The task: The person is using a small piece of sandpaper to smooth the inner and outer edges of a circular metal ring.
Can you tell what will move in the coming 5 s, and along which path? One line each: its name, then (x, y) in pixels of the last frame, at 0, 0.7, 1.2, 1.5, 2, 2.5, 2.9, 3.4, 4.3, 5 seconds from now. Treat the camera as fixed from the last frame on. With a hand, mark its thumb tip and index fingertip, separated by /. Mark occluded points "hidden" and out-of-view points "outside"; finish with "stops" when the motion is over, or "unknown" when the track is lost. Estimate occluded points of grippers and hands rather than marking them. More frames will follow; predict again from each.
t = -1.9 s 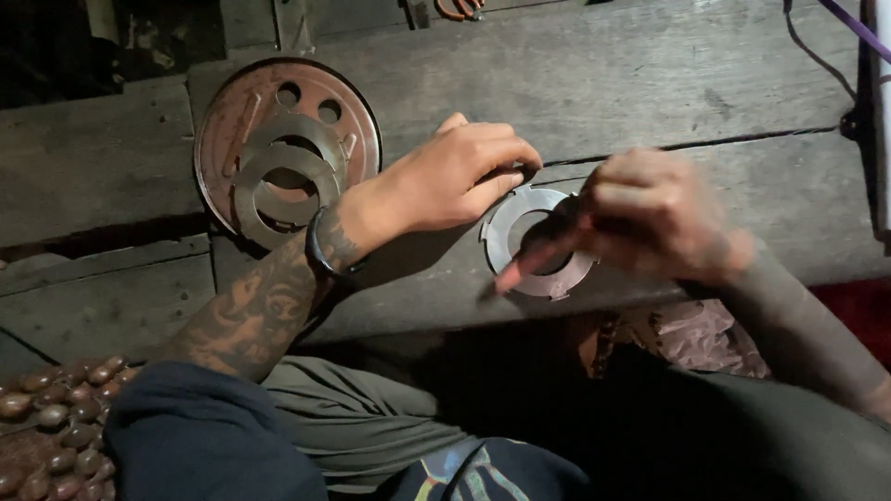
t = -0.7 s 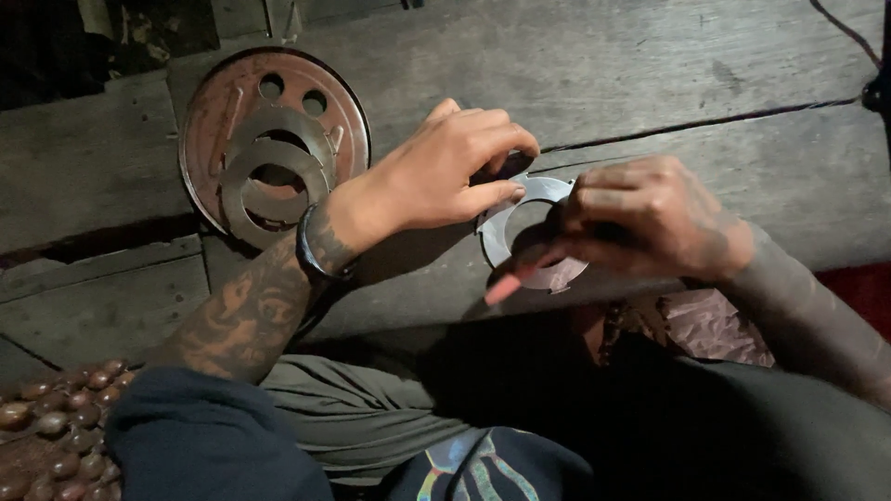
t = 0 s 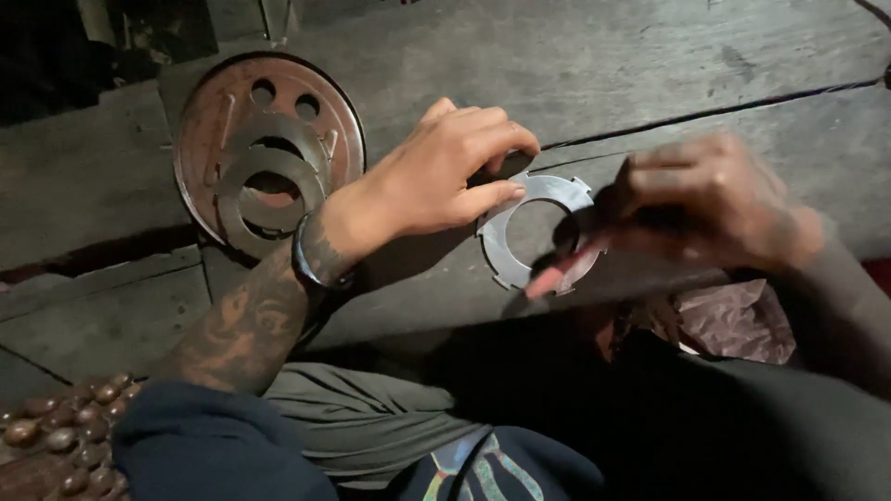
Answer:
red-handled small brush: (574, 262) (604, 267) (589, 286) (583, 289) (627, 252) (643, 199) (642, 226) (649, 186) (623, 219) (604, 236)
shiny silver tabbed metal ring: (540, 234) (544, 231) (543, 232) (542, 233) (542, 234) (541, 232) (543, 231) (541, 231) (519, 247) (522, 246)
right hand: (617, 241)/(620, 223) (656, 241)/(663, 221) (612, 261)/(637, 239) (611, 259)/(637, 244) (649, 216)/(696, 203) (663, 160)/(717, 159) (655, 175)/(712, 179) (668, 125)/(724, 148) (645, 159)/(696, 181) (621, 182)/(672, 193)

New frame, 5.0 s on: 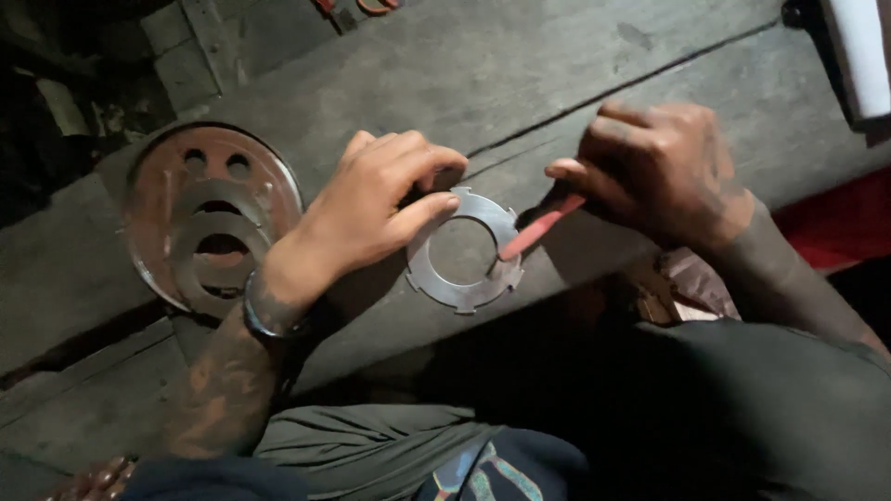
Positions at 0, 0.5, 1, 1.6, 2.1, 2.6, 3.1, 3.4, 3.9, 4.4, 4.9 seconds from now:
red-handled small brush: (546, 223) (538, 222) (548, 221) (546, 206) (513, 255) (496, 262) (515, 236) (515, 232) (526, 213) (527, 211) (534, 192)
shiny silver tabbed metal ring: (464, 250) (457, 267) (445, 266) (467, 237) (433, 262) (440, 259) (445, 247) stops
left hand: (453, 202)/(461, 174) (443, 226)/(452, 187) (426, 212)/(441, 163) (461, 191)/(462, 151) (419, 205)/(424, 179) (446, 230)/(439, 195) (440, 213)/(438, 170) stops
right hand: (550, 166)/(603, 168) (543, 226)/(586, 185) (554, 222)/(582, 151) (589, 228)/(578, 163) (527, 242)/(547, 214) (503, 267)/(523, 219) (536, 225)/(564, 203) (537, 233)/(572, 200) (551, 210)/(576, 182) (546, 209)/(577, 185) (552, 192)/(576, 168)

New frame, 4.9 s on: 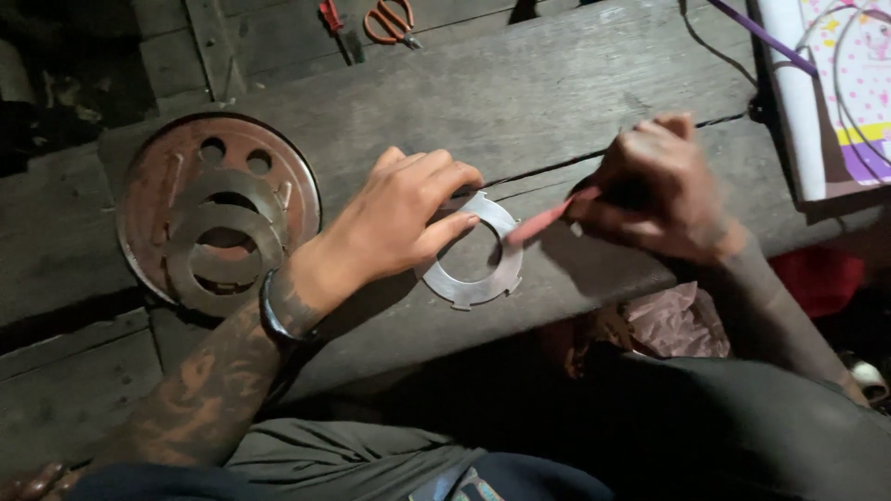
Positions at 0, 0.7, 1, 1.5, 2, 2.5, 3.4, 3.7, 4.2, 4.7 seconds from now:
red-handled small brush: (555, 213) (557, 203) (557, 200) (554, 203) (550, 221) (550, 240) (551, 235) (551, 233) (560, 207) (543, 245)
right hand: (572, 214)/(596, 197) (576, 207)/(604, 193) (576, 200)/(609, 191) (576, 203)/(606, 188) (570, 222)/(608, 205) (566, 246)/(596, 215) (571, 234)/(594, 213) (568, 229)/(596, 213) (581, 205)/(615, 196) (565, 242)/(596, 221)

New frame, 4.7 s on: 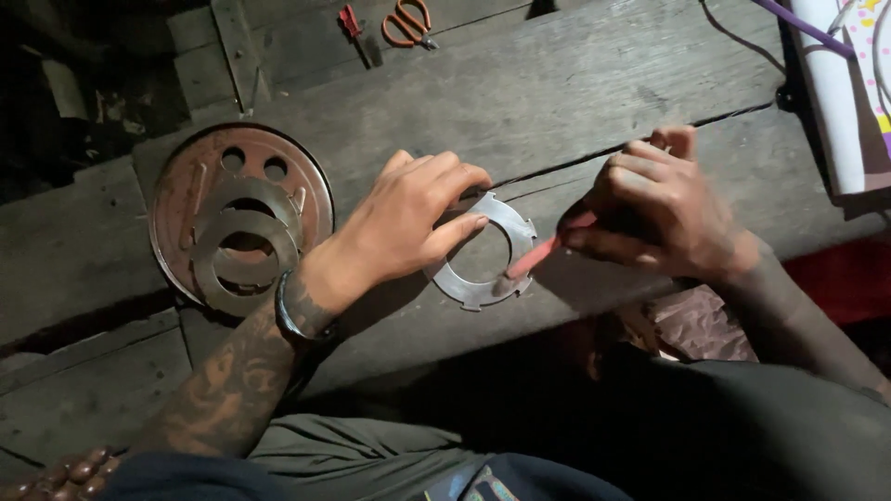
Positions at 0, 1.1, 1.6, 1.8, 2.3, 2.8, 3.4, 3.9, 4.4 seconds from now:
red-handled small brush: (550, 245) (570, 218) (560, 256) (575, 230) (573, 228) (570, 249) (575, 225) (557, 243) (571, 213)
shiny silver tabbed metal ring: (479, 252) (483, 257) (490, 252) (489, 249) (488, 248) (494, 250) (499, 259) (496, 262) (502, 269)
left hand: (479, 224)/(487, 185) (528, 301)/(498, 205) (523, 301)/(518, 194) (522, 299)/(519, 193) (525, 300)/(517, 196) (522, 300)/(530, 194) (520, 318)/(542, 207) (529, 324)/(518, 203) (521, 332)/(530, 211)
right hand: (572, 242)/(603, 221) (591, 225)/(620, 199) (587, 257)/(607, 228) (614, 229)/(628, 208) (604, 228)/(628, 211) (592, 250)/(608, 231) (599, 226)/(631, 202) (578, 240)/(608, 221) (609, 199)/(637, 188)

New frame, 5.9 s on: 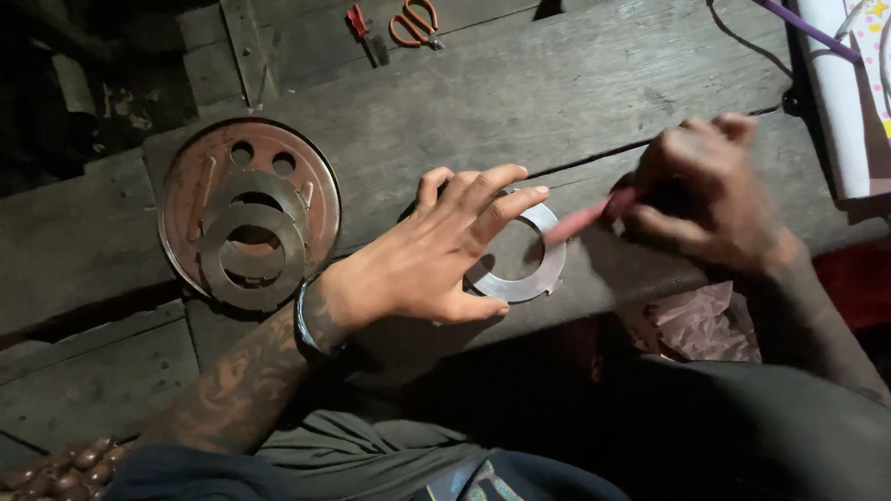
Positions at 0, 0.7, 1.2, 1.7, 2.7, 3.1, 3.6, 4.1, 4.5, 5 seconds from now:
red-handled small brush: (590, 214) (604, 180) (598, 251) (609, 208) (611, 250) (577, 307) (607, 228) (599, 254) (592, 250) (564, 293)
shiny silver tabbed metal ring: (512, 249) (517, 230) (523, 239) (516, 238) (523, 252) (520, 255) (510, 260) (515, 256) (519, 255) (521, 250)
left hand: (498, 309)/(538, 192) (519, 291)/(510, 158) (496, 296)/(521, 178) (504, 307)/(512, 177) (496, 315)/(515, 194) (488, 317)/(527, 197) (475, 320)/(507, 163) (465, 303)/(495, 194) (467, 295)/(502, 191) (457, 289)/(508, 190)
right hand: (630, 217)/(649, 197) (627, 184)/(666, 179) (634, 251)/(634, 234) (641, 205)/(669, 194) (641, 242)/(660, 232) (600, 315)/(637, 291) (637, 224)/(661, 214) (641, 243)/(648, 227) (620, 251)/(639, 227) (589, 299)/(610, 270)

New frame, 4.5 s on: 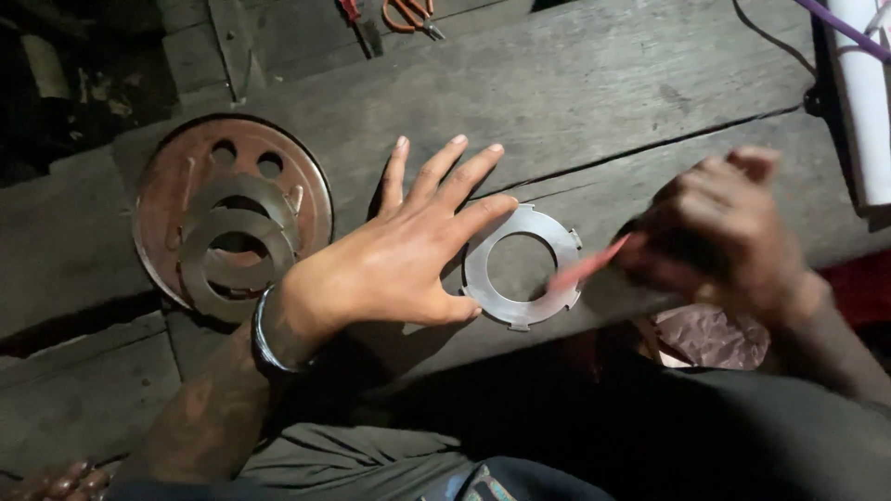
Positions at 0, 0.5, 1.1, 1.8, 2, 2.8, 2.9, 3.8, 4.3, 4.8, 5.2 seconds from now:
red-handled small brush: (596, 262) (567, 305) (587, 269) (609, 266) (612, 254) (585, 278) (611, 234) (583, 277) (620, 214) (587, 274) (624, 207)
left hand: (468, 308)/(504, 202) (457, 301)/(509, 201) (457, 301)/(509, 202) (448, 299)/(516, 204) (452, 295)/(517, 200) (436, 257)/(496, 200) (436, 258)/(478, 213) (474, 303)/(503, 206) (469, 305)/(509, 205) stops
right hand: (625, 263)/(644, 238) (593, 311)/(614, 282) (619, 271)/(633, 246) (643, 272)/(659, 245) (651, 249)/(680, 236) (620, 276)/(643, 252) (645, 241)/(666, 225) (624, 269)/(649, 254) (658, 213)/(684, 205) (622, 277)/(634, 258) (651, 215)/(683, 204)

